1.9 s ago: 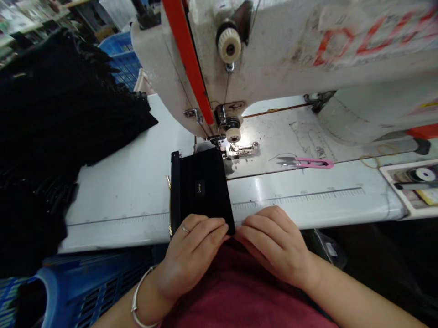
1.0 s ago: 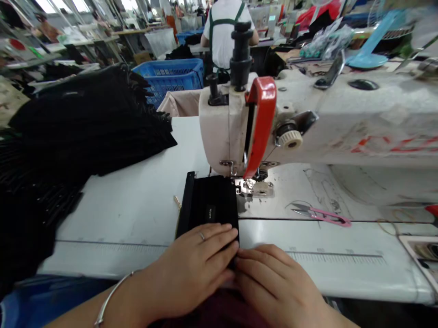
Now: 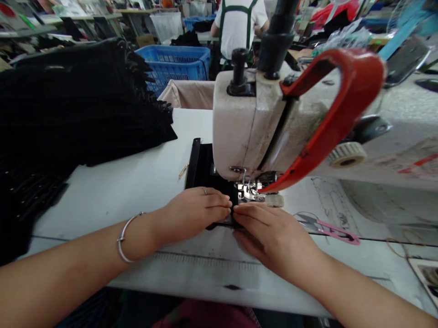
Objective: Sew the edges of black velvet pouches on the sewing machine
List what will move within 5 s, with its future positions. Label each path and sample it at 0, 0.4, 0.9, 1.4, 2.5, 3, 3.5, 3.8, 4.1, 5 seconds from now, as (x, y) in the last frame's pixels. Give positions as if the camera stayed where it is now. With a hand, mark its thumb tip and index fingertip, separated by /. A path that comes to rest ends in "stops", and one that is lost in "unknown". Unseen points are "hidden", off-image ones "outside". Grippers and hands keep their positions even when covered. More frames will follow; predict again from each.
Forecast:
black velvet zip pouch: (211, 178) (209, 163) (204, 161) (194, 169) (195, 218) (196, 217) (196, 219) (194, 217) (195, 208) (197, 190)
left hand: (222, 216)/(232, 213) (227, 193)/(232, 193) (225, 189)/(232, 189) (224, 197)/(230, 193) (225, 248)/(225, 233) (221, 242)/(222, 235) (225, 251)/(236, 232) (226, 251)/(239, 229) (228, 237)/(239, 216) (228, 219)/(238, 211)
right hand: (239, 231)/(233, 219) (242, 222)/(235, 206) (241, 220)/(232, 209) (244, 217)/(232, 208) (250, 226)/(235, 222) (242, 233)/(232, 223) (251, 227)/(235, 215) (250, 225)/(233, 214) (255, 222)/(236, 211) (254, 219)/(236, 205)

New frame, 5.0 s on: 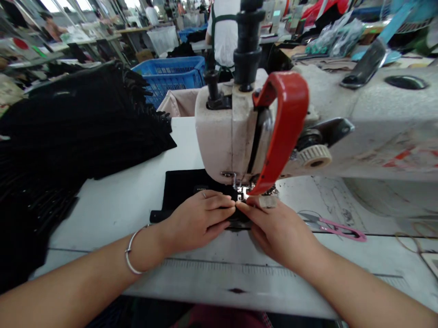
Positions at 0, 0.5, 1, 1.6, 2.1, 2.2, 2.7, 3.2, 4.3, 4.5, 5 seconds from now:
black velvet zip pouch: (197, 195) (192, 176) (195, 180) (195, 180) (194, 177) (194, 176) (195, 176) (186, 177) hidden hidden hidden
left hand: (229, 222)/(239, 214) (226, 204)/(233, 200) (230, 207)/(233, 205) (232, 204)/(235, 205) (232, 198)/(235, 198) (232, 197)/(234, 198) (232, 196)/(234, 196) (227, 195)/(233, 196) unknown
right hand: (255, 220)/(237, 208) (259, 208)/(252, 200) (247, 211)/(241, 207) (245, 210)/(239, 207) (247, 205)/(242, 202) (247, 204)/(241, 202) (246, 201)/(241, 201) (242, 202)/(240, 203) (269, 206)/(263, 195) (261, 222)/(253, 210) (247, 244)/(237, 244)

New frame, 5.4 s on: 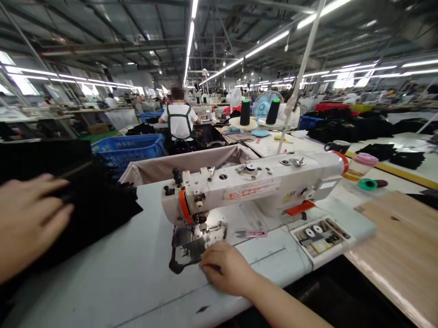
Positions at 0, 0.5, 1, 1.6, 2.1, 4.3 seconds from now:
black velvet zip pouch: outside (149, 303) outside outside outside (156, 270)
right hand: (206, 269)/(200, 269) (196, 268)/(201, 273) (185, 301)/(191, 310) (191, 315)/(196, 324) (193, 313)/(206, 316) (191, 266)/(180, 260)

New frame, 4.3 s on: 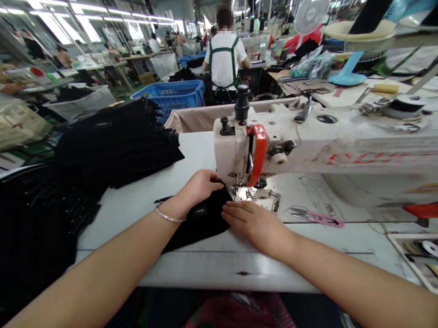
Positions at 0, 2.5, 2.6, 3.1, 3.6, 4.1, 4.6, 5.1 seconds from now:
black velvet zip pouch: (195, 217) (204, 208) (206, 209) (205, 208) (205, 207) (205, 207) (206, 207) (204, 199)
left hand: (225, 187)/(225, 185) (222, 208)/(240, 201) (222, 208)/(240, 201) (221, 209)/(240, 200) (221, 209)/(239, 201) (228, 213)/(239, 202) (225, 218)/(237, 208) (233, 217)/(243, 207)
right hand: (230, 225)/(218, 215) (259, 210)/(250, 197) (253, 205)/(244, 193) (251, 201)/(248, 202) (261, 182)/(261, 182) (265, 208)/(256, 197) (252, 230)/(243, 231) (248, 233)/(239, 233)

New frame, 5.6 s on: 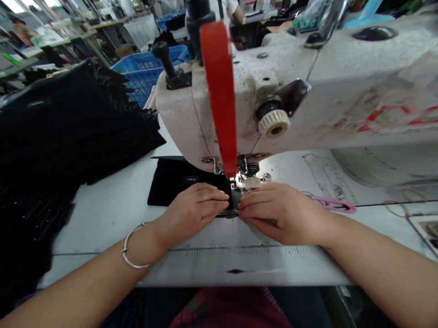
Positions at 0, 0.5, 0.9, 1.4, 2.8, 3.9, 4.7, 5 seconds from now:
black velvet zip pouch: (190, 184) (190, 184) (190, 183) (189, 183) (188, 173) (183, 165) (185, 218) (186, 219)
right hand: (249, 217)/(241, 224) (246, 215)/(233, 214) (248, 217)/(233, 214) (248, 218)/(235, 217) (244, 212)/(228, 197) (241, 201)/(231, 191) (236, 212)/(223, 196) (237, 215)/(223, 199)

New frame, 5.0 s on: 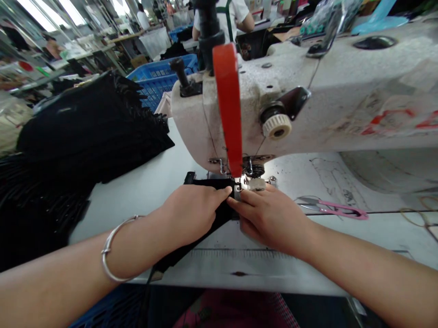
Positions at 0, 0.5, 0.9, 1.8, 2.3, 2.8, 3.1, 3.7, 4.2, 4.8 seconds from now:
black velvet zip pouch: (192, 219) (197, 216) (204, 214) (206, 223) (210, 223) (211, 218) (210, 214) (210, 215) (209, 209) (208, 183)
left hand: (210, 204)/(228, 192) (215, 199)/(221, 195) (191, 200)/(185, 203) (206, 289)/(197, 208) (207, 257)/(234, 240) (221, 257)/(243, 228) (225, 259)/(244, 237) (227, 266)/(242, 261) (223, 274)/(244, 268) (224, 226)/(234, 223)
right hand: (242, 218)/(228, 201) (243, 214)/(230, 198) (247, 210)/(231, 199) (231, 239)/(228, 227) (244, 273)/(235, 269) (246, 277)/(244, 280) (248, 281)/(236, 275) (255, 285)/(242, 279) (254, 282)/(236, 266) (246, 236)/(237, 231)

